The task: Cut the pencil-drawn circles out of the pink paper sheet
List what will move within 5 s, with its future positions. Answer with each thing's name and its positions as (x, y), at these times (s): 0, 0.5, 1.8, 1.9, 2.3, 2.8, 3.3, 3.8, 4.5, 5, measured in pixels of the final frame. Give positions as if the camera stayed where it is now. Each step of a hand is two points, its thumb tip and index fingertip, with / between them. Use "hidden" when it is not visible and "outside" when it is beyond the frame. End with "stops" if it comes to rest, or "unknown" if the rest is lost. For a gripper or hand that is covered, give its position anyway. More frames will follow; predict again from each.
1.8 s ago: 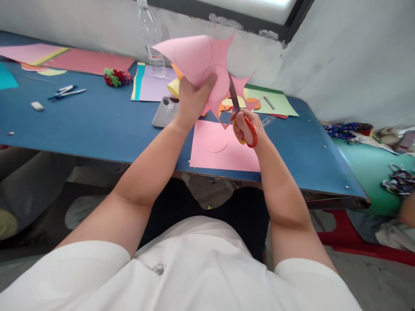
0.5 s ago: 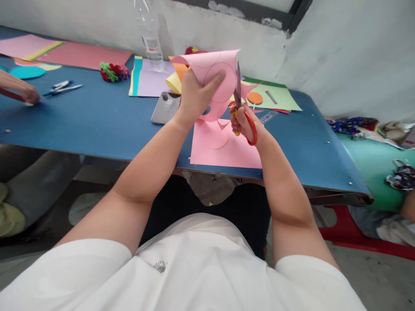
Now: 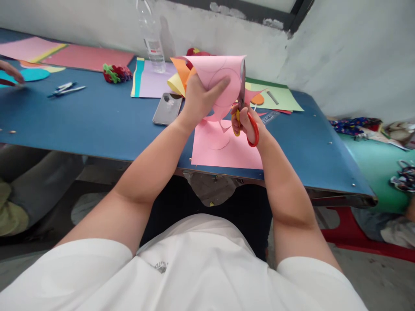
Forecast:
left hand: (231, 77)/(219, 77) (237, 77)/(221, 86) (235, 75)/(222, 80) (235, 77)/(224, 78) (232, 80)/(223, 81) (231, 79)/(222, 81) (230, 81)/(224, 77) unknown
right hand: (241, 105)/(232, 115) (244, 103)/(232, 115) (244, 106)/(234, 116) (243, 106)/(234, 116) (244, 105)/(236, 118) (243, 104)/(240, 119) (242, 105)/(239, 120) stops

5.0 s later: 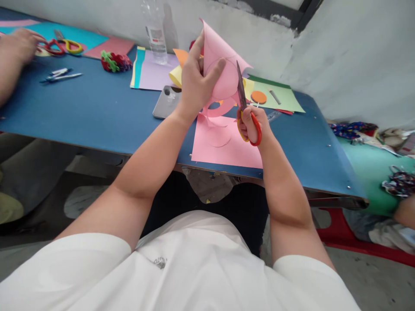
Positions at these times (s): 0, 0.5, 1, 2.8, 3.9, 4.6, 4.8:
pink paper sheet with pencil circles: (224, 69) (223, 70) hidden (228, 76) (230, 79) (249, 62) (248, 61)
scissors with red and yellow handles: (244, 109) (244, 109) (244, 110) (244, 113) (245, 113) (252, 103) (252, 103)
left hand: (222, 63)/(213, 26) (215, 65)/(204, 15) unknown

